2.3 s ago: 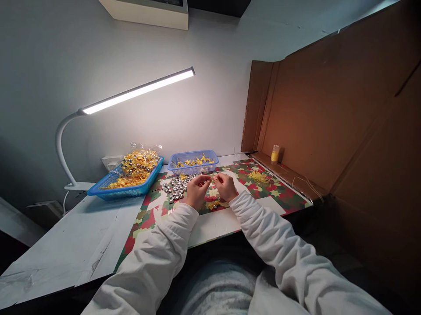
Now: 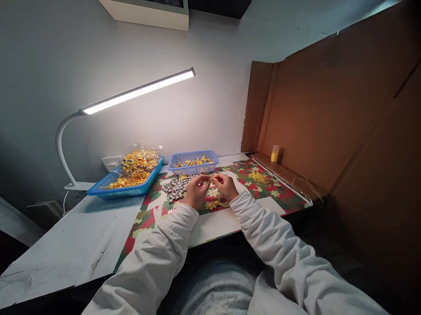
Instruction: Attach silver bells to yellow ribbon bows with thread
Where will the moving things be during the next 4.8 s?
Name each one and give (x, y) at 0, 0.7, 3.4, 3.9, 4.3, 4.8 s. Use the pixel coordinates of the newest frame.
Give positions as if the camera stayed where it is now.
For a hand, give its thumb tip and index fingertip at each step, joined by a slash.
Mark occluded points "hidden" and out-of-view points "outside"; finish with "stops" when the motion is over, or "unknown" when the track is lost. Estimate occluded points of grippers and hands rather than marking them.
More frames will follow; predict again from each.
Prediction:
bunch of yellow ribbon bows with bells: (213, 205) (213, 205) (213, 205) (214, 202) (213, 192) (214, 192)
right hand: (213, 179)/(213, 182) (214, 177)/(212, 180) (216, 181)/(216, 185) (216, 201)/(219, 204) (214, 189)/(215, 193) (213, 191)/(216, 193)

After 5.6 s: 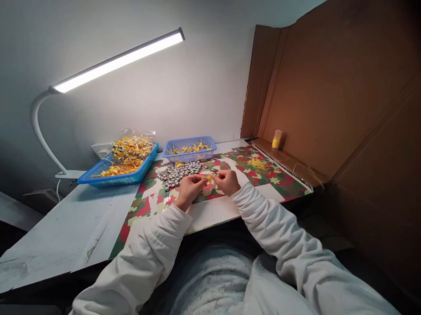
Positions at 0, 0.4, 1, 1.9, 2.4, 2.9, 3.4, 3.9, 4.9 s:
left hand: (211, 179)/(207, 182) (211, 183)/(206, 188) (211, 182)/(208, 187) (208, 184)/(207, 187) (209, 178)/(205, 182) (204, 174)/(201, 175) (209, 178)/(205, 180) stops
right hand: (210, 176)/(214, 184) (211, 176)/(213, 184) (206, 177)/(208, 180) (214, 154)/(216, 157) (222, 158)/(224, 162) (222, 185)/(223, 188) (217, 184)/(216, 188) stops

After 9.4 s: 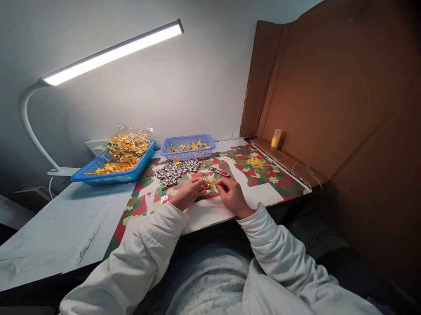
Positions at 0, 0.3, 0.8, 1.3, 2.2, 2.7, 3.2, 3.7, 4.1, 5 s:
right hand: (219, 186)/(216, 189) (219, 186)/(216, 190) (217, 185)/(215, 189) (218, 185)/(216, 188) (218, 186)/(215, 189) (217, 185)/(216, 189) (217, 185)/(216, 188) (215, 186)/(214, 190) (215, 185)/(214, 188) (211, 175)/(209, 177)

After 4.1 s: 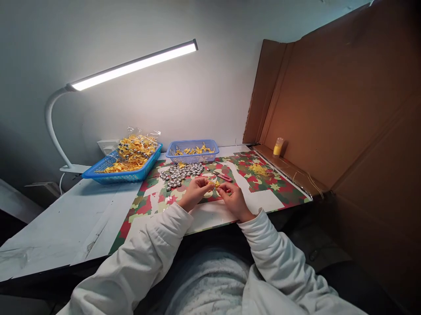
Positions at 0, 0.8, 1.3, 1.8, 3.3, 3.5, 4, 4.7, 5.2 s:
bunch of yellow ribbon bows with bells: (215, 186) (209, 184) (209, 185) (208, 186) (206, 183) (208, 184) (208, 186) (211, 185) (215, 186)
right hand: (218, 189)/(217, 192) (214, 179)/(212, 180) (214, 153)/(212, 156) (208, 148)/(211, 151) (209, 182)/(208, 179) (209, 178)/(208, 182) (222, 168)/(222, 175) (234, 175)/(232, 172) (221, 190)/(220, 192)

